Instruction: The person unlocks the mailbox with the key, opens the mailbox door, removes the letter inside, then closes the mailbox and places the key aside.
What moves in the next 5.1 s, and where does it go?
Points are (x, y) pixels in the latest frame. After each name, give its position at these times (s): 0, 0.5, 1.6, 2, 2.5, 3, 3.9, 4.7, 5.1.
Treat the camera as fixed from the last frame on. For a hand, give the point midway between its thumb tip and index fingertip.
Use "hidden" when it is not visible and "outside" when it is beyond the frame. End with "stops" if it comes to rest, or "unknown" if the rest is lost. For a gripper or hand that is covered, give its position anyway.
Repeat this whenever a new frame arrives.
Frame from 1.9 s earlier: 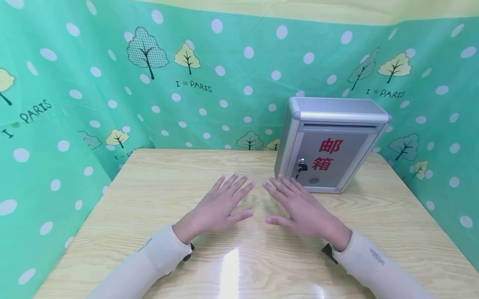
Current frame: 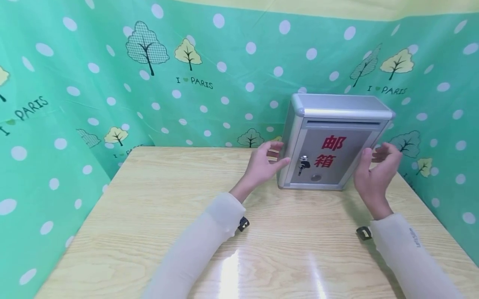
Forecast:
silver metal mailbox: (332, 141) (332, 141) (332, 139) (332, 137) (328, 126) (305, 118) (271, 124) (262, 131) (262, 133)
left hand: (285, 151) (288, 154) (289, 153) (289, 149) (281, 140) (260, 133) (230, 139) (224, 145) (224, 146)
right hand: (375, 145) (367, 148) (363, 152) (364, 150) (358, 141) (333, 133) (301, 136) (292, 141) (292, 142)

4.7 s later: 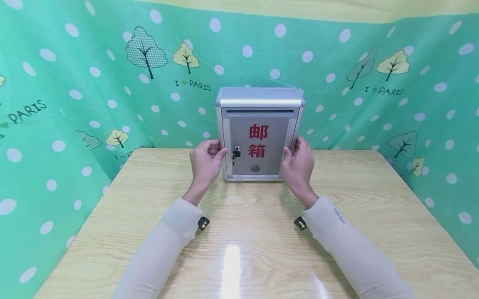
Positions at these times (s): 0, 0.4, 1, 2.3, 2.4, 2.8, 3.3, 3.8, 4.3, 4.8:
right hand: (289, 142) (289, 144) (289, 145) (254, 153) (248, 156) (234, 159) (230, 158) stops

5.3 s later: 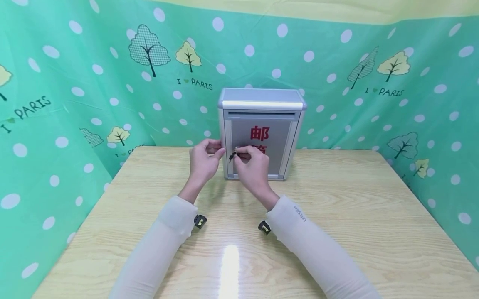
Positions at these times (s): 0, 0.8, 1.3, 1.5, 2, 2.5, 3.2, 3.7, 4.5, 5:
bunch of black-headed keys: (234, 154) (234, 155) (234, 156) (234, 156) (234, 156) (235, 159) (238, 165) (242, 171) (250, 181) (260, 185)
right hand: (232, 154) (231, 154) (232, 154) (232, 154) (232, 155) (233, 158) (236, 164) (239, 171) (250, 181) (261, 187)

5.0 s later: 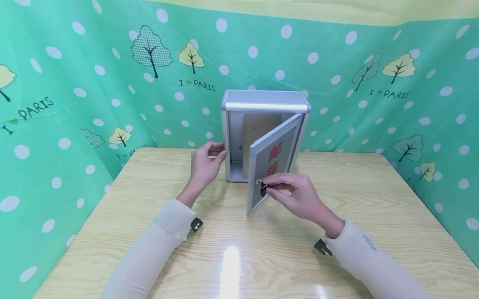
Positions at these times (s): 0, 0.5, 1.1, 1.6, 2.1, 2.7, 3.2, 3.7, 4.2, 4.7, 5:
bunch of black-headed keys: (263, 189) (273, 193) (286, 197) (297, 200) (309, 201) (322, 201) (319, 202) (315, 202) stops
left hand: (222, 149) (222, 149) (223, 149) (222, 148) (222, 149) (222, 149) (222, 149) (222, 149) (224, 146) (250, 155) (252, 149)
right hand: (264, 190) (274, 193) (289, 198) (299, 199) (312, 198) (322, 195) (321, 196) stops

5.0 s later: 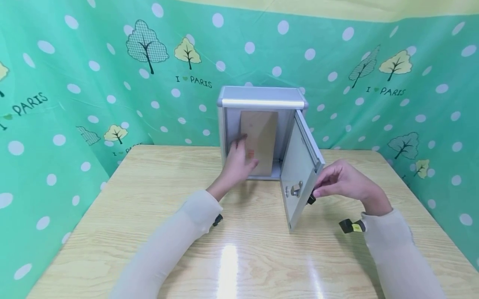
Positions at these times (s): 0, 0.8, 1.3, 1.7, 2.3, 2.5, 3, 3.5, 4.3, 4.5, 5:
brown paper envelope: (258, 143) (261, 143) (265, 145) (262, 144) (252, 148) (246, 147) (232, 150) (215, 143) (189, 137) (191, 141) (194, 151)
left hand: (249, 147) (244, 138) (249, 142) (248, 142) (236, 145) (229, 143) (215, 142) (194, 138) (168, 131) (171, 134) (177, 143)

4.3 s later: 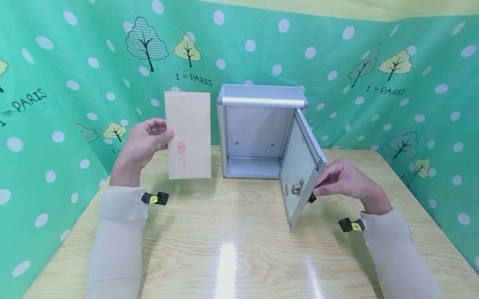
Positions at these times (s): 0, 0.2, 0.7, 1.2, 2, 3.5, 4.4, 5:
brown paper envelope: (189, 135) (191, 139) (194, 149) (196, 159) (193, 173) (195, 182) stops
left hand: (167, 129) (171, 132) (177, 141) (181, 153) (177, 162) (197, 146) (215, 133) (217, 136)

